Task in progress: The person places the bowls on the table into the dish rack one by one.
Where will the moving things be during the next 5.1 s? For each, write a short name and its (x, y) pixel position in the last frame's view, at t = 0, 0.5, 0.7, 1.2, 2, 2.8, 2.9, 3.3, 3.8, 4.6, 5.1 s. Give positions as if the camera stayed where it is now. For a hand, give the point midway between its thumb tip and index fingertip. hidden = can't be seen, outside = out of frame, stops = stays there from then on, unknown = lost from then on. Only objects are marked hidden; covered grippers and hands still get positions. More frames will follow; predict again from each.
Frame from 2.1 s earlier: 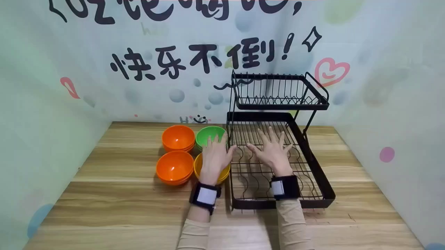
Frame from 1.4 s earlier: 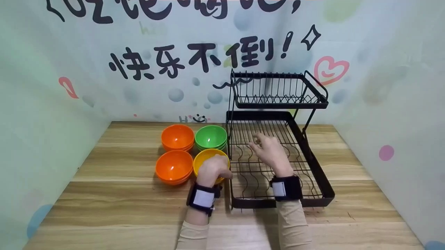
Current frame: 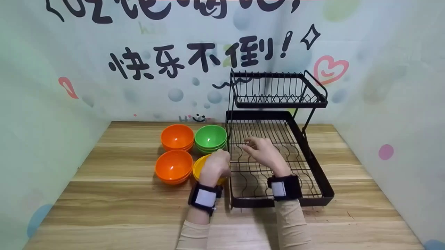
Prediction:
yellow plastic bowl: (210, 168) (215, 154) (221, 144) (237, 137) (246, 135) (254, 130) (255, 131) (254, 134) (252, 136) (250, 142) (247, 144)
left hand: (225, 165) (229, 158) (232, 153) (237, 149) (240, 144) (229, 153) stops
right hand: (241, 138) (241, 137) (244, 133) (250, 126) (256, 126) (259, 121) (258, 122) (254, 125) (250, 126) (250, 130) (249, 131)

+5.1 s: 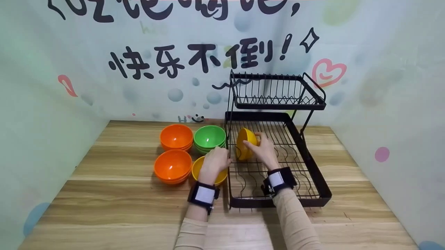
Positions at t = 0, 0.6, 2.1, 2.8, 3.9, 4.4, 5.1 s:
yellow plastic bowl: (209, 171) (209, 171) (211, 171) (210, 172) (217, 156) (225, 148) (234, 146)
left hand: (227, 155) (227, 154) (200, 153) (199, 150) (197, 145) (206, 141) (215, 137)

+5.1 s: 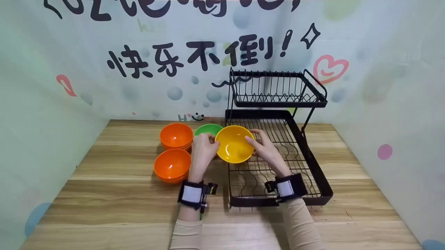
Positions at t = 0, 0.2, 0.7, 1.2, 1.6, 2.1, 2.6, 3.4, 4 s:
yellow plastic bowl: (234, 144) (236, 144) (240, 144) (248, 141) (259, 135) (271, 131) (274, 133) (271, 139) (269, 140)
left hand: (215, 136) (217, 135) (222, 136) (230, 135) (229, 144) (225, 153) (226, 157) stops
right hand: (247, 128) (247, 129) (247, 128) (256, 124) (269, 120) (282, 118) (282, 120) (278, 124) (272, 124)

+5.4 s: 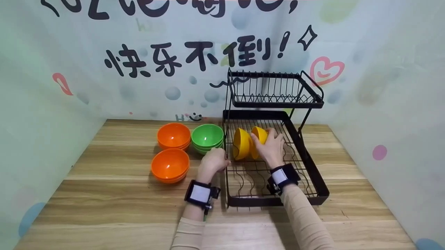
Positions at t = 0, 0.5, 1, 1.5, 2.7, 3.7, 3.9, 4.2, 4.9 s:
left hand: (226, 158) (225, 158) (226, 158) (225, 158) (225, 158) (221, 136) (218, 136) (217, 139) (215, 142)

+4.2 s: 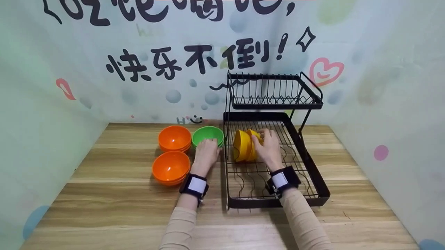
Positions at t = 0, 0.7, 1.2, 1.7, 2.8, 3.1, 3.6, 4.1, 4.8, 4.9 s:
green plastic bowl: (208, 138) (208, 138) (209, 138) (209, 138) (223, 132) (231, 132) (244, 135) (249, 135) (262, 130) (264, 130)
left hand: (217, 141) (216, 144) (215, 144) (214, 143) (222, 144) (231, 145) (244, 148) (248, 148) (233, 142) (230, 145)
right hand: (255, 129) (253, 128) (253, 128) (253, 128) (252, 126) (250, 125) (257, 122) (262, 121) (276, 118) (278, 118)

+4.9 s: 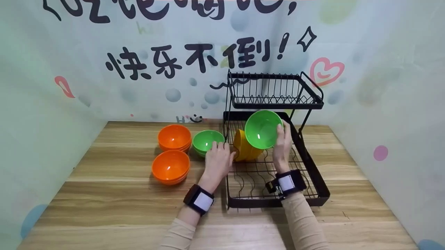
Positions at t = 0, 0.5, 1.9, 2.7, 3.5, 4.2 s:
green plastic bowl: (264, 129) (274, 129) (273, 139) (265, 143) stops
right hand: (278, 118) (285, 118) (271, 124) (265, 128) stops

